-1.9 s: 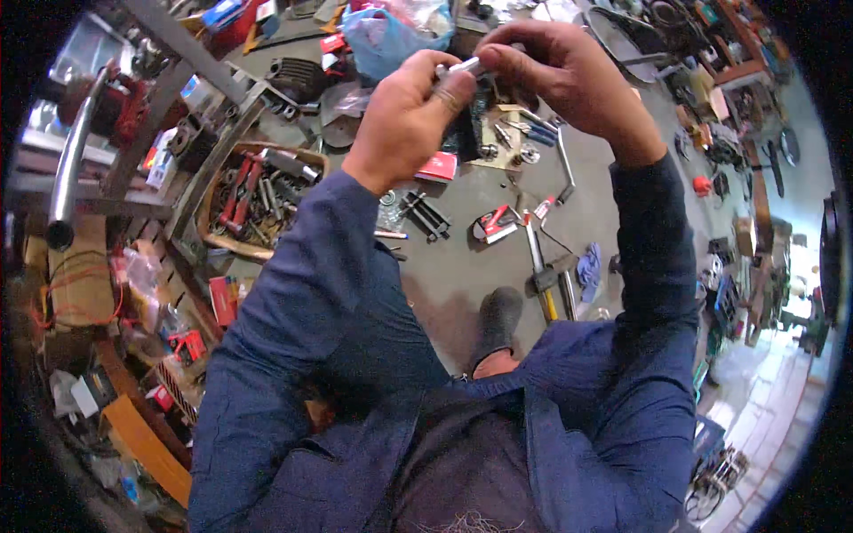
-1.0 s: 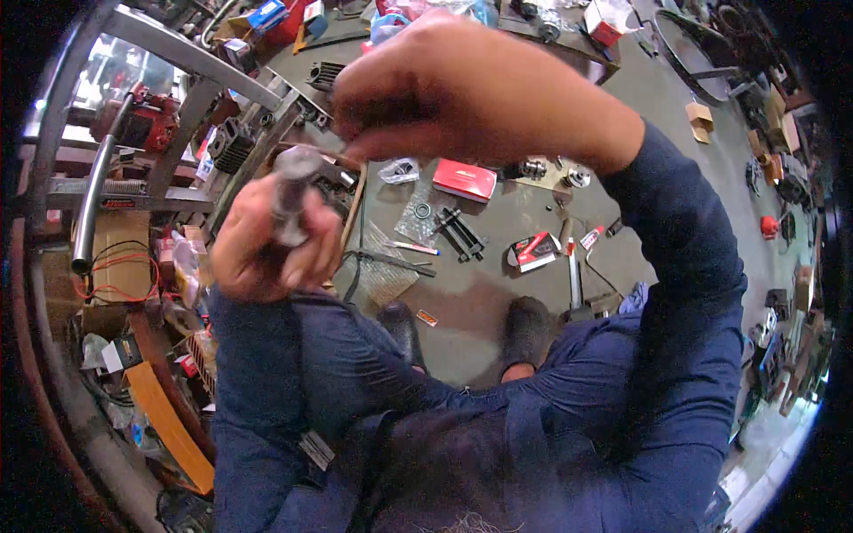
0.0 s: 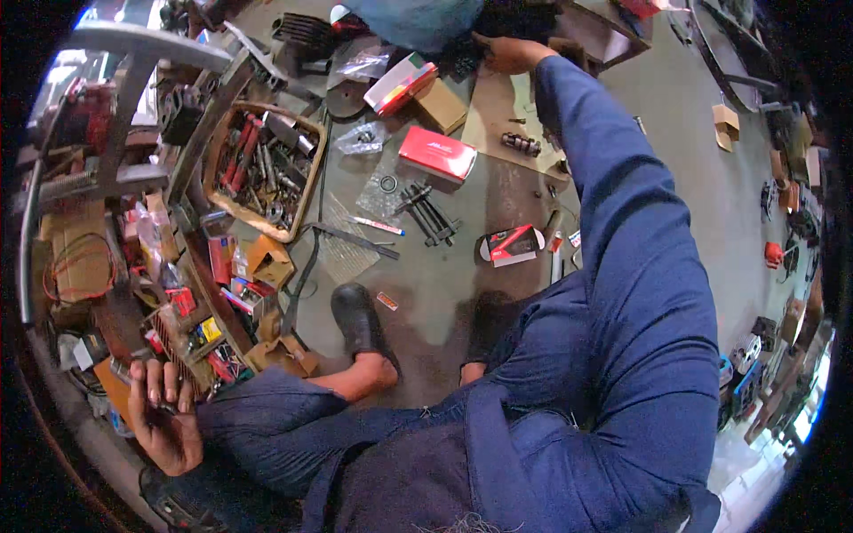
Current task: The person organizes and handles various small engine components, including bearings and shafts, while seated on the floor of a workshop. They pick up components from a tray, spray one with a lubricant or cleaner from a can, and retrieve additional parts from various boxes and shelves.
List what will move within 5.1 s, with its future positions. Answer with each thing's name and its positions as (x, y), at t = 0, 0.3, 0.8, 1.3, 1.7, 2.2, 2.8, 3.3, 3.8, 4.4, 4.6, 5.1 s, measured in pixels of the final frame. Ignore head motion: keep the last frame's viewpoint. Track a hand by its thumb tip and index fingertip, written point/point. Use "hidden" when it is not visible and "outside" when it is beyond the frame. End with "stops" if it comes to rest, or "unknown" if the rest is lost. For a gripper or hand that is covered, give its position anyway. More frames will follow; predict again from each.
short steel shaft: (144, 382) (148, 402) (125, 310) (79, 314) (97, 345) (98, 296) (134, 274) (125, 314) (131, 317) (117, 327) (124, 323) (101, 357)
bubble wrap pouch: hidden hidden hidden (100, 427) (100, 427) (100, 427) (100, 427) (100, 427) (78, 398) (56, 360) (51, 368) (74, 373)
left hand: (133, 378)/(139, 365) (141, 392)/(147, 381) (127, 322)/(116, 298) (150, 401)/(149, 388) (117, 455)/(112, 451) (132, 389)/(120, 385) (109, 408)/(102, 405) (97, 378)/(96, 385) (90, 377)/(85, 377) (52, 369)/(53, 354) (48, 381)/(41, 370) (51, 358)/(47, 338)
right hand: (487, 55)/(474, 36) (500, 22)/(502, 25) (154, 340)/(122, 299) (86, 330)/(104, 317) (103, 363)/(116, 343) (108, 319)/(121, 296) (139, 297)/(145, 263) (130, 331)/(143, 316) (139, 335)/(148, 322) (125, 347)/(138, 336) (129, 341)/(140, 334) (87, 376)/(90, 342)

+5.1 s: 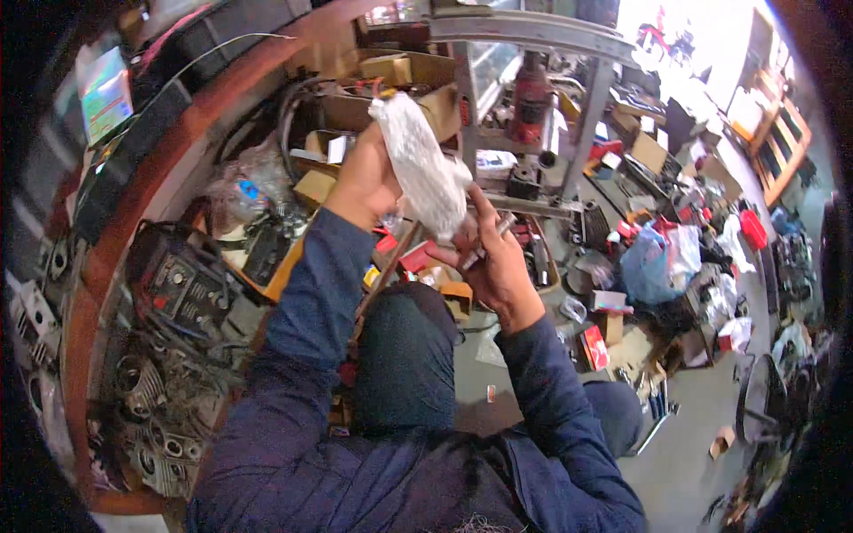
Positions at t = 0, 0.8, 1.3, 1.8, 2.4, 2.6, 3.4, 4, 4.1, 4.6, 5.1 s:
short steel shaft: (498, 227) (509, 238) (523, 225) (543, 220) (420, 154) (377, 136) (358, 159) (361, 157) (377, 152) (549, 228) (566, 288)
bubble wrap pouch: (421, 167) (465, 242) (466, 234) (478, 232) (346, 116) (298, 155) (230, 216) stops
round steel flange: hidden hidden hidden hidden hidden hidden hidden hidden hidden (487, 250) (534, 270)
small ball bearing: hidden hidden hidden hidden hidden hidden hidden hidden hidden (475, 235) (523, 252)
small red carton with white flap: (327, 147) (327, 147) (327, 147) (327, 147) (327, 147) (330, 143) (343, 128) (338, 132) (338, 138) stops
left hand: (382, 112)/(407, 112) (467, 237)/(492, 228) (466, 226)/(490, 218) (469, 226)/(493, 223) (476, 235)/(487, 246) (474, 234)/(487, 246) (474, 234)/(491, 244) (468, 226)/(489, 233) (465, 224)/(486, 231) (454, 221)/(481, 221) (512, 240)/(533, 240)
right hand: (488, 212)/(462, 194) (492, 246)/(505, 226) (506, 227)/(502, 220) (514, 214)/(510, 210) (431, 112)/(439, 94) (345, 127)/(344, 123) (370, 158)/(361, 150) (363, 159)/(350, 132) (371, 156)/(361, 125) (541, 242)/(536, 220) (549, 287)/(550, 283)

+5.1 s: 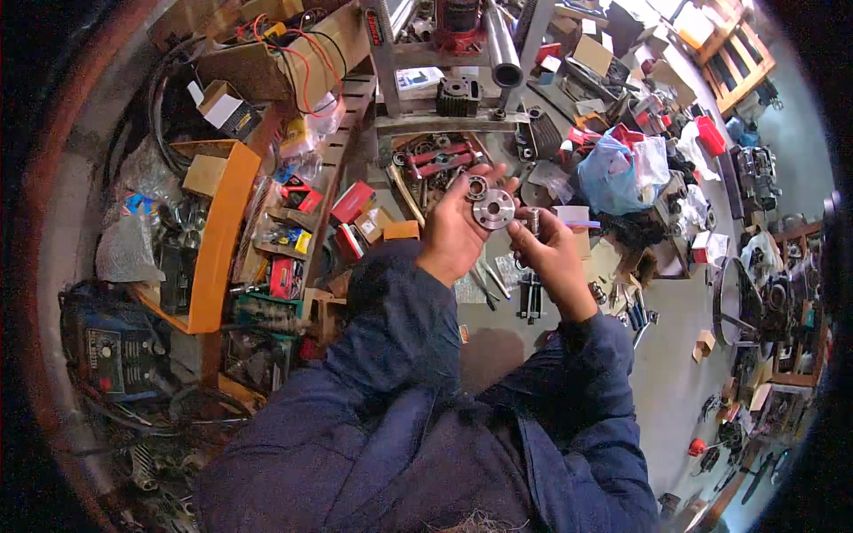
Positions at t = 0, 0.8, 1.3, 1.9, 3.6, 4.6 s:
short steel shaft: (534, 224) (567, 218) hidden hidden hidden hidden
bubble wrap pouch: (129, 249) (115, 257) (173, 199) (184, 216) (184, 216) (146, 262)
round steel flange: (493, 208) (552, 217) (530, 226) (521, 231) stops
left hand: (459, 176)/(485, 172) (136, 222)/(130, 225) (203, 218)/(200, 215) (266, 87)/(237, 81) (189, 179)/(171, 162) (118, 200)/(116, 176)
right hand: (514, 226)/(513, 219) (556, 230)/(552, 219) (538, 223)/(537, 223) (532, 216)/(528, 221) (536, 218)/(535, 222) (537, 226)/(530, 225)

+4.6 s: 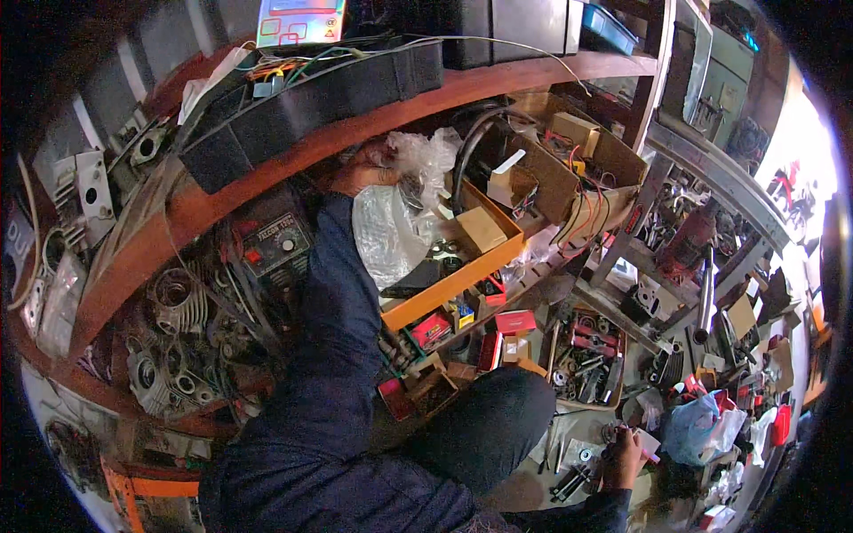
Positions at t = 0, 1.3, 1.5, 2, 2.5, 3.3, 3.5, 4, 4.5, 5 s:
bubble wrap pouch: (389, 233) (434, 168) (432, 175) (392, 156) (395, 179) stops
small closed brown cardboard box: (480, 231) (480, 231) (480, 231) (480, 231) (463, 206) stops
flat black case: (416, 277) (416, 277) (416, 277) (416, 277) (416, 277) (385, 261) (396, 262) (390, 268) (384, 273) (384, 273)
left hand: (400, 167)/(409, 149) (395, 153)/(377, 136) (402, 147)/(389, 128) (412, 177)/(420, 170) (450, 221)/(471, 191) (391, 269)/(397, 242) (394, 269)/(394, 244) (425, 281)/(413, 270) (450, 303)/(460, 268) (406, 289)/(391, 235)
right hand: (623, 433)/(619, 430) (621, 431)/(619, 434) (618, 438)/(619, 433) (622, 428)/(620, 429) (613, 439)/(615, 430) (615, 455)/(622, 444) (615, 457)/(625, 442) (611, 456)/(617, 438) stops

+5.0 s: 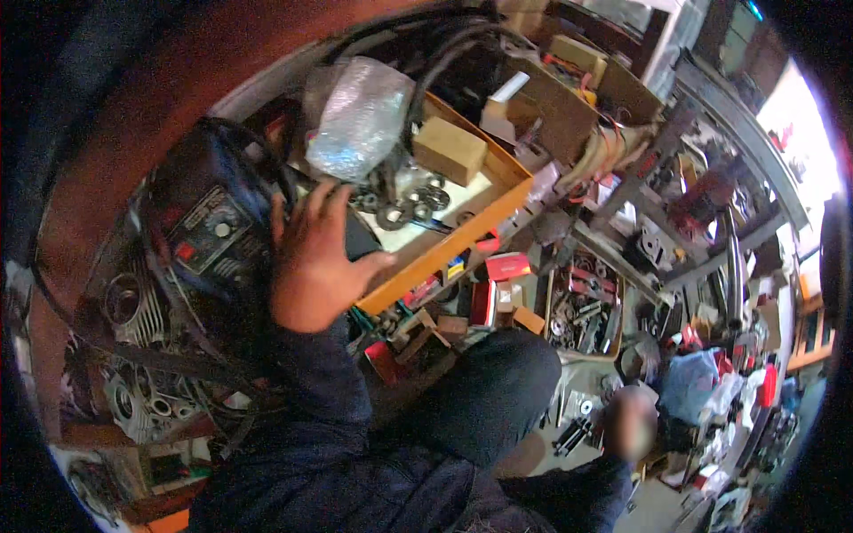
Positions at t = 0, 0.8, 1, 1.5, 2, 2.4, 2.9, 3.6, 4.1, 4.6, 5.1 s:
short steel shaft: hidden (608, 450) (607, 473) (603, 499) (609, 493) (632, 522) (640, 526) (635, 526) (630, 523) stops
round steel flange: (608, 402) (600, 444) (598, 466) (586, 495) (604, 493) (627, 473) (526, 374) (537, 391) stops
small parts box with white lid: hidden (489, 302) (489, 302) (489, 302) (489, 302) (489, 302) (489, 302) (489, 302) (489, 302) (470, 299) (482, 307)
left hand: (385, 258)/(359, 190) (596, 462)/(603, 436) (587, 470)/(581, 468) (576, 492)/(578, 484) (593, 496)/(601, 487) (619, 462)/(624, 454) (528, 365)/(526, 364) (524, 387)/(521, 383) (506, 350)/(505, 340) (452, 294)/(452, 276) (460, 293)/(467, 276)
right hand: (615, 408)/(616, 393) (597, 450)/(599, 437) (596, 471)/(600, 459) (592, 497)/(591, 485) (599, 498)/(604, 480) (653, 513)/(654, 498) (651, 527)/(649, 511) (632, 524)/(627, 521) (624, 518)/(624, 511) stops

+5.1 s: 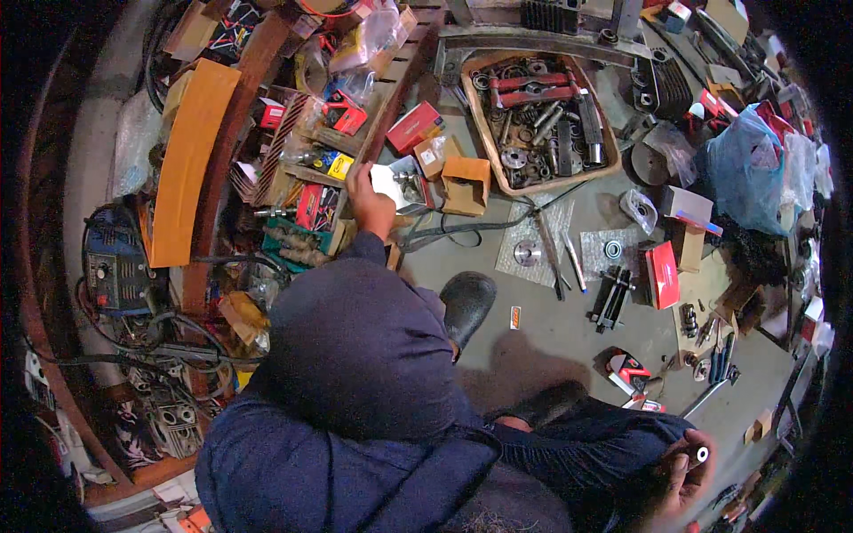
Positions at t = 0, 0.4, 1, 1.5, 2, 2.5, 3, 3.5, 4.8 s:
short steel shaft: (698, 456) (695, 454) (690, 456) (695, 421) (631, 256) (613, 258) (657, 247) (623, 256) (673, 237)
red box with holographic flaps: (413, 127) (421, 119) (418, 126) (452, 157) (587, 251) (584, 219) (585, 219) (579, 213) (416, 118)
left hand: (375, 185)/(367, 163) (418, 134)/(414, 118) (417, 110)/(400, 97) (452, 157)/(454, 136) (568, 235)/(566, 196) (587, 249)/(569, 189) (567, 245)/(561, 171) (584, 237)/(569, 180) (511, 180)/(505, 179)
right hand: (688, 444)/(688, 428) (684, 446)/(688, 430) (680, 447)/(686, 432) (672, 417)/(679, 404) (602, 265)/(617, 258) (603, 267)/(617, 238) (644, 256)/(633, 237) (593, 266)/(616, 202) (649, 236)/(651, 239)

